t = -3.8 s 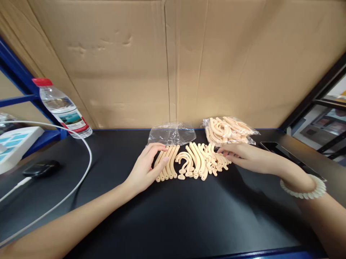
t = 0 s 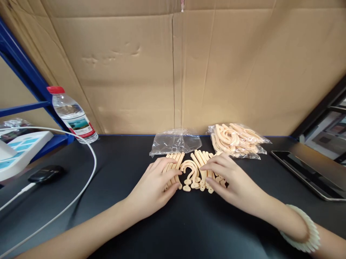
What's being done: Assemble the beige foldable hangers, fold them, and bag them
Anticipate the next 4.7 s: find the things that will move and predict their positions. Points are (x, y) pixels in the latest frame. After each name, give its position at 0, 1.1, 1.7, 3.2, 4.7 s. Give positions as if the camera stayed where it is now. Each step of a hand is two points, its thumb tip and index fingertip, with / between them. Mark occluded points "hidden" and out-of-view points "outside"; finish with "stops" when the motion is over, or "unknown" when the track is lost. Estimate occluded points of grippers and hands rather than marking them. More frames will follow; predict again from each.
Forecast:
beige curved hanger arm: (178, 167) (179, 158) (175, 173) (165, 200) (155, 178)
beige hanger hook: (195, 167) (208, 151) (207, 154) (206, 187) (210, 171)
left hand: (176, 182)/(183, 176) (172, 181)/(183, 182) (187, 187)/(176, 182) (199, 206)/(187, 207) (182, 179)/(168, 184)
right hand: (209, 177)/(201, 174) (224, 161)/(219, 157) (209, 172)/(207, 176) (198, 195)/(202, 202) (206, 184)/(203, 187)

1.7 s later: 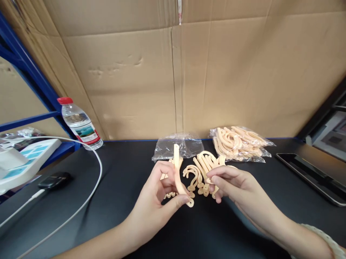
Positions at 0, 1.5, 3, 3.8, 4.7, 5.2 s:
beige curved hanger arm: (178, 178) (168, 206) (158, 183) (155, 192) (160, 195) (164, 194)
beige hanger hook: (210, 158) (209, 192) (212, 176) (198, 163) (200, 177) (204, 187)
beige curved hanger arm: hidden hidden (214, 176) (212, 149) (215, 176) (217, 179)
left hand: (190, 193)/(179, 187) (203, 212)/(190, 213) (184, 185)/(171, 190) (189, 185)/(175, 192) (197, 203)/(189, 200) (200, 211)/(199, 199)
right hand: (211, 177)/(209, 181) (201, 201)/(205, 208) (210, 189)/(207, 192) (221, 172)/(214, 164) (202, 196)/(199, 192) (202, 205)/(201, 201)

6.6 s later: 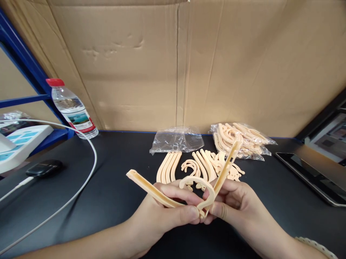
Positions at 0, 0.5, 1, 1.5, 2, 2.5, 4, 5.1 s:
beige curved hanger arm: (158, 195) (157, 196) (155, 196) (154, 188) (187, 224) (189, 234) (173, 240) (173, 240)
beige hanger hook: (208, 190) (203, 180) (202, 178) (194, 169) (220, 187) (213, 196) (208, 205) (208, 205)
beige curved hanger arm: (224, 173) (228, 177) (227, 179) (223, 185) (246, 207) (241, 222) (234, 234) (234, 234)
left hand: (206, 214)/(209, 213) (202, 203)/(202, 197) (197, 196)/(196, 192) (194, 197)/(189, 189) (169, 234)/(170, 215) (166, 234)/(172, 235) (169, 171)/(180, 176) (166, 162)/(177, 163)
right hand: (204, 205)/(203, 203) (203, 201)/(203, 198) (200, 199)/(197, 191) (215, 187)/(214, 182) (252, 208)/(254, 188) (250, 228)/(256, 224) (195, 173)/(189, 177) unknown

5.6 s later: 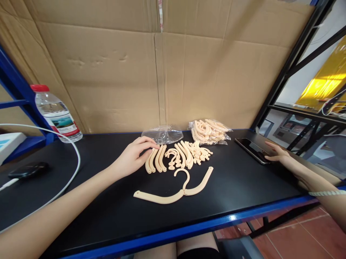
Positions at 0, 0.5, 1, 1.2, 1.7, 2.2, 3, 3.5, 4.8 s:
beige curved hanger arm: (161, 158) (161, 158) (161, 158) (161, 158) (160, 154) (158, 149) (151, 138) (142, 135) (152, 158)
beige hanger hook: (176, 155) (176, 155) (176, 155) (176, 155) (171, 153) (173, 146) (172, 139) (171, 125) (183, 154)
left hand: (153, 149)/(159, 149) (154, 152)/(162, 152) (158, 158)/(165, 158) (161, 164)/(168, 161) (164, 168)/(167, 169) (162, 152)/(167, 152) (156, 147)/(152, 142) (153, 145)/(152, 143) (171, 165)/(165, 161)
right hand: (264, 153)/(263, 141) (264, 153)/(262, 141) (249, 139)/(246, 133) (199, 150)/(194, 149) (169, 166)/(168, 167) (180, 138)/(177, 141) (169, 140)/(173, 142) (176, 134)/(176, 131) (178, 162)/(178, 164)

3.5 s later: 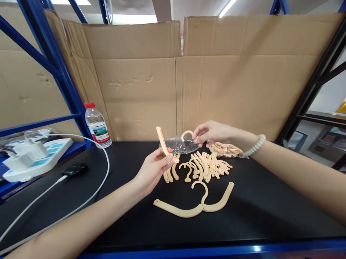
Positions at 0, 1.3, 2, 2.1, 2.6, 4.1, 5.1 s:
beige curved hanger arm: (163, 144) (173, 167) (171, 174) (170, 176) (170, 172) (163, 167) (162, 167)
beige hanger hook: (190, 135) (203, 166) (204, 167) (204, 167) (211, 163) (192, 155) (188, 153)
left hand: (174, 154)/(172, 152) (191, 175)/(185, 170) (195, 181)/(186, 179) (195, 180)/(186, 180) (195, 178)/(185, 178) (188, 170)/(187, 168) (186, 167)/(185, 165)
right hand: (195, 145)/(195, 142) (198, 173)/(198, 175) (197, 177)/(201, 178) (197, 176)/(200, 178) (197, 174)/(202, 176) (208, 156)/(209, 159) (211, 151)/(207, 152)

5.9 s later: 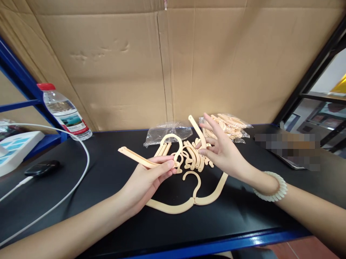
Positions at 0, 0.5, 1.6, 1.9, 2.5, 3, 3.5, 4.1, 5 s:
beige curved hanger arm: (146, 163) (145, 164) (147, 165) (147, 165) (146, 169) (144, 173) (148, 172) (141, 162) (167, 203)
beige hanger hook: (178, 144) (179, 145) (184, 154) (185, 159) (187, 159) (186, 158) (183, 156) (171, 142) (195, 179)
beige curved hanger arm: (200, 135) (200, 139) (200, 150) (201, 151) (205, 153) (206, 153) (207, 154) (196, 161) (216, 194)
left hand: (176, 161)/(175, 158) (178, 164)/(177, 160) (182, 177)/(183, 178) (183, 180)/(183, 179) (183, 179)/(186, 176) (181, 176)/(185, 175) (182, 175)/(183, 172) (170, 158)/(170, 157) (155, 200)/(164, 205)
right hand: (199, 149)/(201, 117) (191, 154)/(193, 152) (187, 173)/(187, 166) (186, 177)/(187, 171) (185, 179)/(189, 172) (186, 174)/(190, 168) (184, 174)/(189, 170) (206, 153)/(209, 151) (224, 188)/(219, 192)

